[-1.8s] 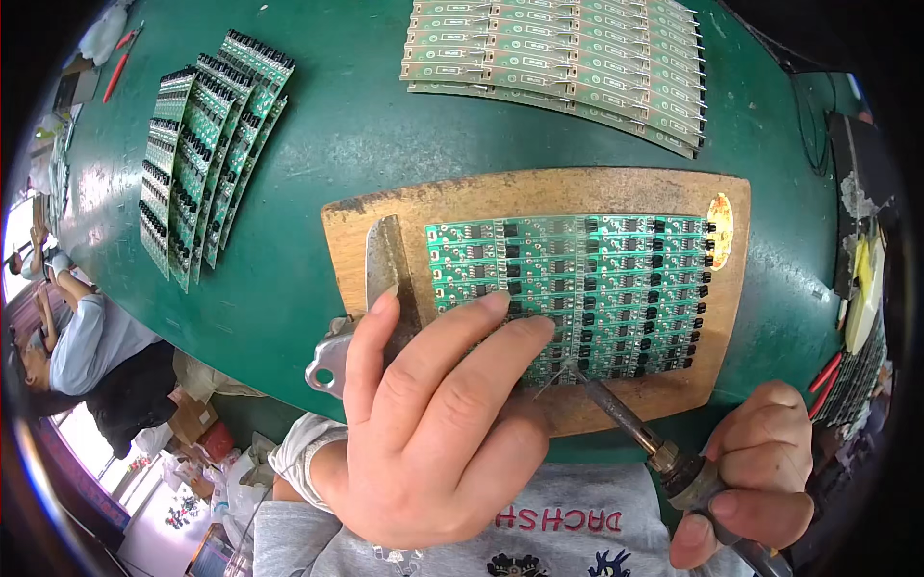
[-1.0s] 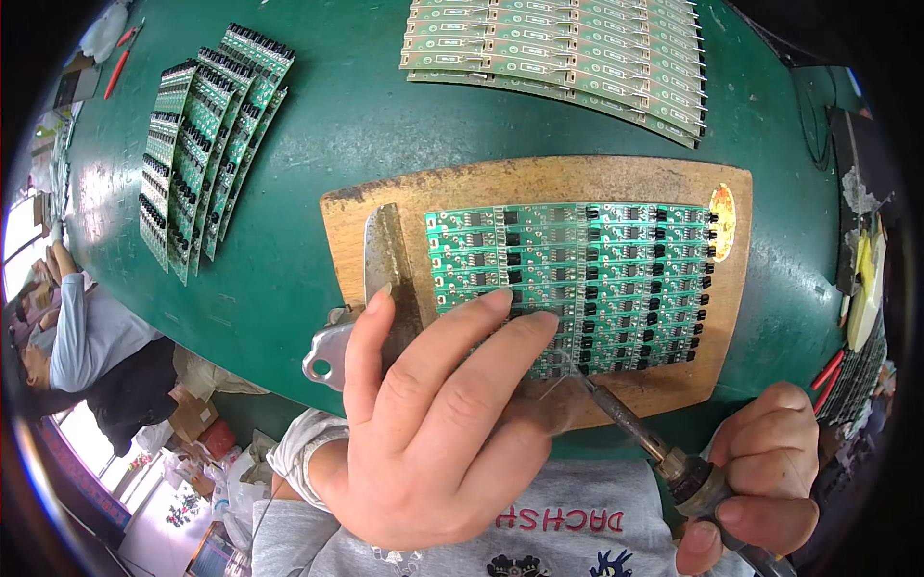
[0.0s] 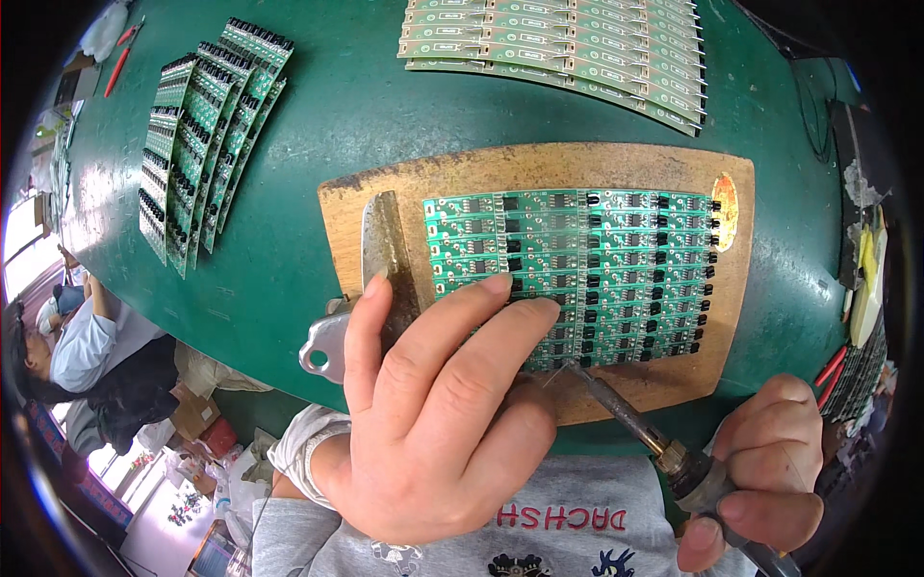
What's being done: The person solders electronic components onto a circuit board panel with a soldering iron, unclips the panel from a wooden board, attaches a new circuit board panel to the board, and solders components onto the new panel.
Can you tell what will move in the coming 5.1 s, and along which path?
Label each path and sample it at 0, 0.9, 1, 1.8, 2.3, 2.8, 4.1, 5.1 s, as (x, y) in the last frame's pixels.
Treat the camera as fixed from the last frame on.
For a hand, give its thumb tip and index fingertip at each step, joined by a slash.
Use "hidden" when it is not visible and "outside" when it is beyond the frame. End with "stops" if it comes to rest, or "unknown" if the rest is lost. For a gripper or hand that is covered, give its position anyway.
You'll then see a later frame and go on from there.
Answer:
soldering iron: (696, 479) (674, 487) (678, 488) hidden hidden (730, 474) (661, 436) (648, 425)
green circuit board panel: (577, 278) (556, 281) (561, 282) (598, 285) stops
thin solder wire: (553, 376) (537, 382) (541, 382) (492, 393) hidden hidden hidden hidden
left hand: (513, 412)/(509, 415) (492, 418)/(490, 413) (495, 420)/(493, 415) (478, 412)/(463, 420) (492, 454)/(482, 462) (601, 528)/(605, 541) (598, 524)/(578, 521) (588, 523)/(567, 518)
right hand: (673, 538)/(731, 519) (671, 536)/(724, 522) (659, 541)/(711, 523) unknown

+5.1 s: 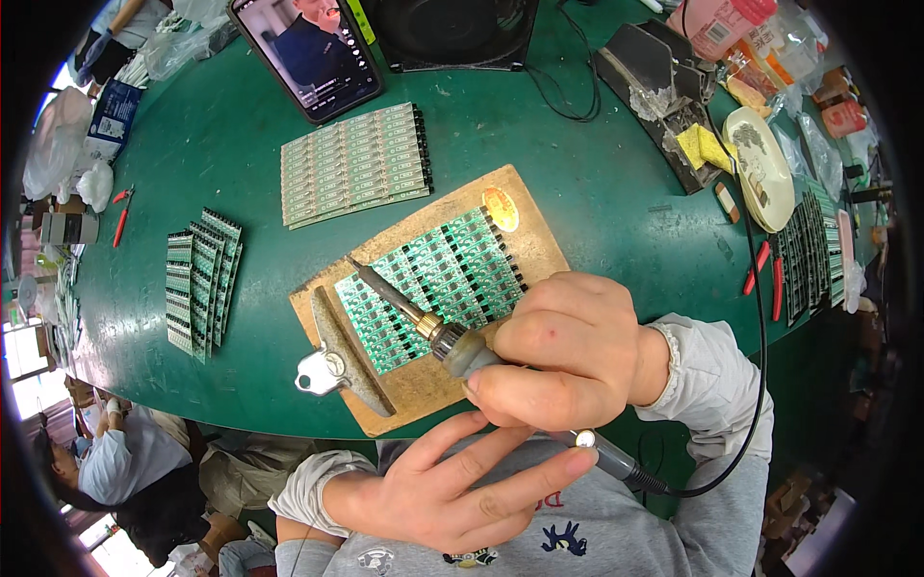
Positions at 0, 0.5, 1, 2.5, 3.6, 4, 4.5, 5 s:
soldering iron: (465, 352) (466, 336) (466, 336) (479, 335) (495, 254) (520, 270) (500, 319) (474, 335)
thin solder wire: hidden hidden hidden hidden (514, 364) (377, 349) (370, 327) (373, 320)
left hand: (526, 489)/(502, 488) (503, 478)/(500, 473) (518, 487)/(514, 487) (526, 480)/(520, 474) (496, 392)/(481, 374) (366, 368)/(350, 365) (362, 356)/(340, 357) (365, 352)/(342, 352)
right hand: (477, 391)/(480, 377) (499, 359)/(495, 355) (498, 360)/(490, 354) (497, 360)/(486, 350) (484, 300)/(503, 240) (513, 307)/(536, 251) (489, 367)/(509, 325) (455, 383)/(494, 341)

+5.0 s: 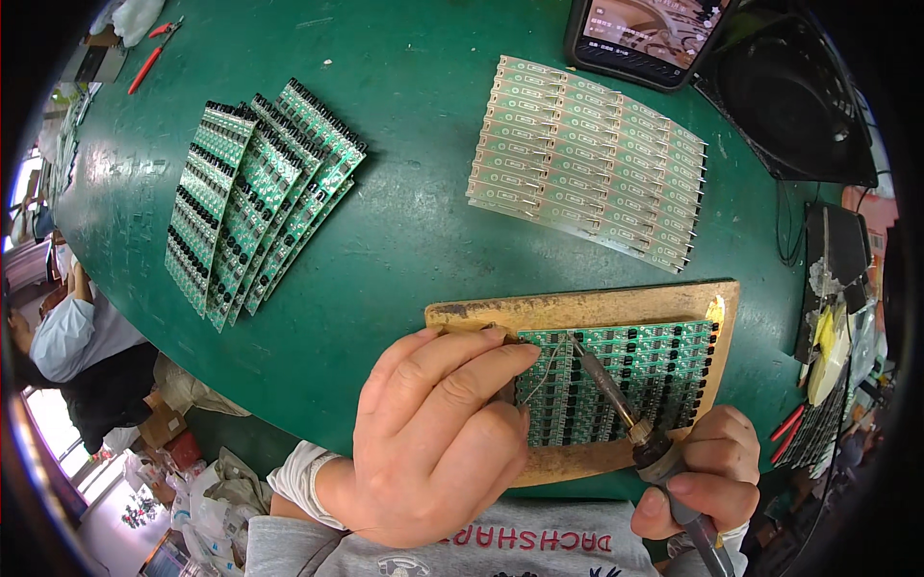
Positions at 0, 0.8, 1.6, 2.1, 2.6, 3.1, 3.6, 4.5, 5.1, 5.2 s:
soldering iron: (658, 460) (657, 467) (654, 473) (658, 469) (665, 473) (662, 470) (658, 475) (655, 484) (653, 492) (652, 492)
thin solder wire: (539, 384) (539, 385) (540, 389) (541, 387) (546, 392) (544, 394) (543, 397) (543, 403) stops
left hand: (502, 409)/(493, 421) (503, 414)/(491, 424) (503, 415)/(491, 426) (504, 412)/(496, 424) (507, 418)/(495, 427) (503, 417)/(497, 425) (503, 419)/(495, 427) (500, 427)/(494, 429) stops
right hand: (618, 497)/(681, 482) (617, 506)/(681, 488) (619, 515)/(678, 494) (615, 511)/(678, 494) (632, 520)/(692, 493) (630, 519)/(688, 490) (626, 521)/(686, 495) (628, 529)/(685, 505) (627, 539)/(683, 511) (626, 539)/(682, 510)

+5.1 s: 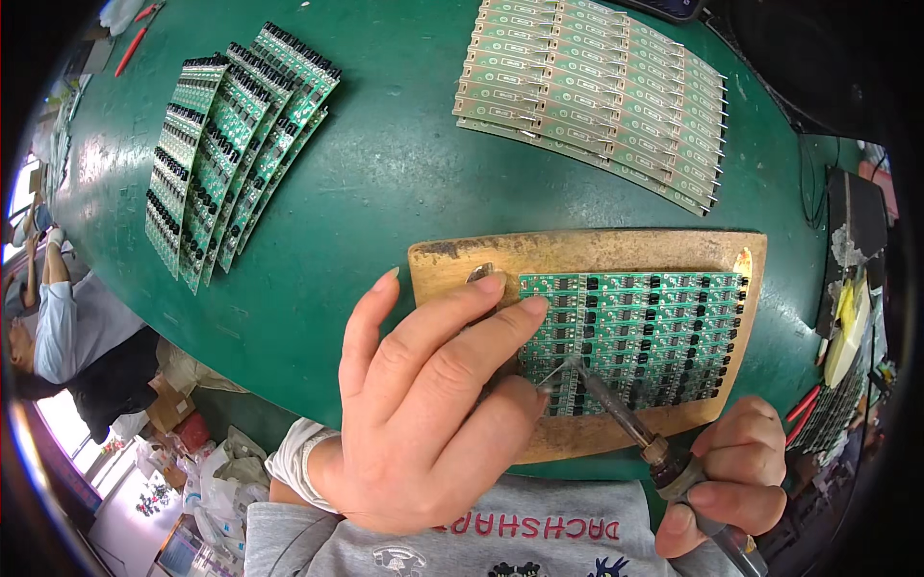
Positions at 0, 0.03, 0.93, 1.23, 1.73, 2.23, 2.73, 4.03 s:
soldering iron: (676, 475) (675, 475) (672, 486) (671, 489) (672, 486) (687, 475) (688, 477) (671, 495)
thin solder wire: (552, 374) (551, 374) (555, 383) (554, 384) (555, 382) (546, 388) (560, 394) (558, 393)
left hand: (502, 401)/(497, 402) (502, 402)/(497, 402) (509, 417)/(503, 412) (507, 417)/(500, 413) (511, 413)/(505, 408) (503, 404)/(501, 404) (512, 430)/(527, 421) (512, 409)/(514, 412)
right hand: (644, 529)/(708, 498) (643, 529)/(707, 497) (644, 537)/(699, 512) (647, 540)/(695, 516) (639, 537)/(702, 504) (657, 517)/(714, 492) (659, 501)/(712, 490) (646, 541)/(701, 516)

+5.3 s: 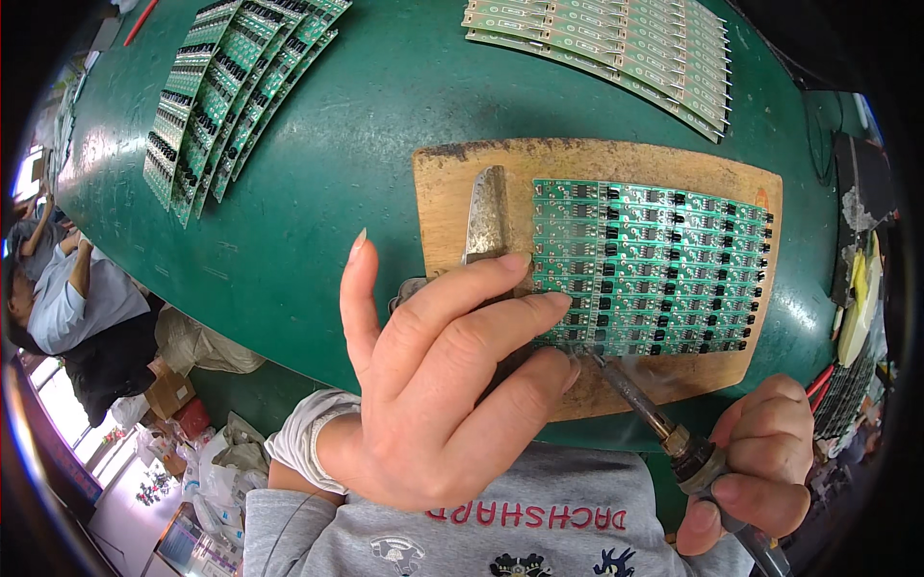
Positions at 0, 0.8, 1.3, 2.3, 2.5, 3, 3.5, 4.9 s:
soldering iron: (697, 464) (695, 471) (696, 467) (718, 471) (752, 448) (845, 391) (885, 347) (880, 267)
green circuit board panel: (650, 270) (643, 270) (640, 268) (649, 268) (644, 268) (654, 266) (665, 263) (120, 244)
thin solder wire: (577, 349) (574, 356) (573, 353) (572, 357) (561, 360) (556, 374) (596, 351) hidden
left hand: (532, 376)/(536, 367) (526, 382)/(533, 371) (527, 376)/(529, 371) (529, 371)/(531, 365) (521, 374)/(522, 371) (520, 390)/(514, 384) (544, 377)/(542, 357) (134, 457)/(253, 169)
right hand: (673, 525)/(732, 492) (669, 531)/(725, 499) (678, 536)/(736, 493) (687, 541)/(751, 494) (733, 514)/(782, 469) (853, 429)/(864, 396) unknown

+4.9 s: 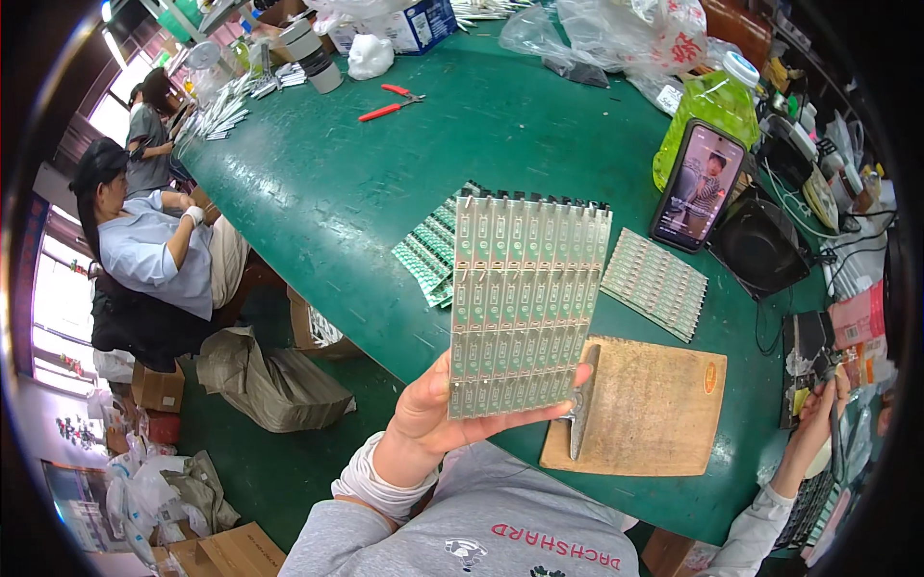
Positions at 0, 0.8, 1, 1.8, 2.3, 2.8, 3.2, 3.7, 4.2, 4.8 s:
green circuit board panel: (524, 306) (497, 294) (456, 265) (613, 389) (625, 424) (479, 233) (455, 245) stops
green circuit board panel: (654, 284) (654, 284) (654, 284) (654, 284) (654, 284) (654, 284) (650, 285) (651, 283) (658, 279) (668, 307)
thin solder wire: hidden hidden (435, 425) hidden hidden (444, 388) (450, 392) hidden hidden hidden
left hand: (439, 381)/(539, 310) (421, 380)/(500, 300) (384, 357)/(472, 272) (512, 460)/(519, 432) (537, 474)/(534, 454) (458, 300)/(446, 298) (471, 300)/(457, 302) (576, 408)/(583, 395) (578, 436)/(588, 417) (614, 454)/(625, 406)
right hand: (836, 382)/(836, 373) (760, 375)/(762, 365) (728, 342)/(730, 327) (636, 401)/(653, 312) (650, 452)/(653, 369) (686, 315)/(698, 260) (674, 329)/(690, 267) (670, 322)/(688, 261) (669, 319)/(686, 258) (676, 363)/(701, 283)

